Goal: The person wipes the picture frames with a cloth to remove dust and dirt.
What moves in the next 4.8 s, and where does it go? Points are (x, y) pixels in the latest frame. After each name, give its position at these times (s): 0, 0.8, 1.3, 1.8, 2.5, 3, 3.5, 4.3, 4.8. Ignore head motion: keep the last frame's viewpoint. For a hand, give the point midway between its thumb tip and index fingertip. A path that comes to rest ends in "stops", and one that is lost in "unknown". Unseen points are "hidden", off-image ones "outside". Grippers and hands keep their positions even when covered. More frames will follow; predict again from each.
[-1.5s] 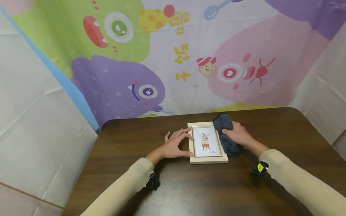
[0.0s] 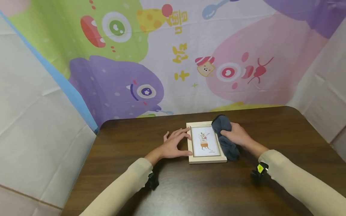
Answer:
dark gray cloth: (225, 137) (223, 129) (222, 118) (215, 126) (217, 136) (221, 151) (219, 143) (214, 127) (216, 137)
right hand: (218, 128) (216, 121) (218, 111) (211, 125) (213, 137) (215, 154) (213, 144) (210, 128) (210, 136)

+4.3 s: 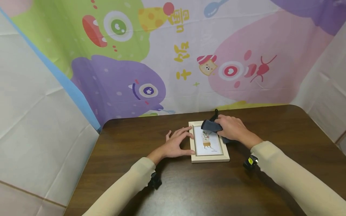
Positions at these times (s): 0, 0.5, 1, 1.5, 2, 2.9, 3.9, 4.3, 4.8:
dark gray cloth: (216, 127) (218, 136) (223, 150) (221, 143) (216, 124) (215, 133) (226, 151) (227, 155) (218, 155)
right hand: (212, 127) (213, 135) (216, 149) (215, 144) (213, 124) (212, 136) (221, 151) (224, 159) (214, 160)

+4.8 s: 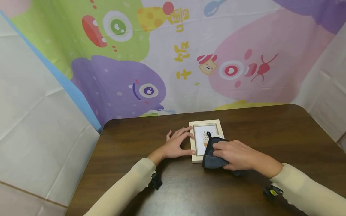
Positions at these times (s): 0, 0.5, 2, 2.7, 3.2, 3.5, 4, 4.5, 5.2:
dark gray cloth: (219, 155) (205, 157) (216, 156) (207, 157) (221, 154) (217, 154) (205, 160) (207, 163) (223, 163)
right hand: (215, 160) (200, 162) (211, 160) (204, 162) (218, 158) (214, 157) (202, 165) (198, 171) (216, 170)

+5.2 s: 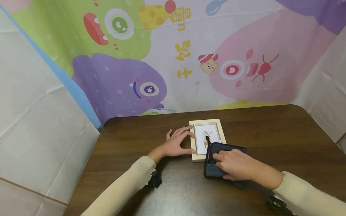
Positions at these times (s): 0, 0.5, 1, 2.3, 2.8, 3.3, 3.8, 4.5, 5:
dark gray cloth: (223, 162) (231, 162) (214, 164) (232, 162) (211, 164) (210, 154) (219, 147) (236, 131) (245, 114)
right hand: (216, 169) (224, 168) (206, 169) (224, 168) (202, 169) (204, 154) (213, 143) (229, 126) (243, 109)

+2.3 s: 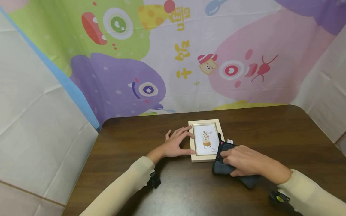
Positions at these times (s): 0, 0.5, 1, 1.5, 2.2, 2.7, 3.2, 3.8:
dark gray cloth: (231, 163) (210, 165) (209, 155) (218, 148) (236, 132) (244, 115) (246, 126) (245, 134)
right hand: (223, 168) (201, 170) (203, 155) (212, 143) (228, 127) (243, 109) (239, 123) (230, 138)

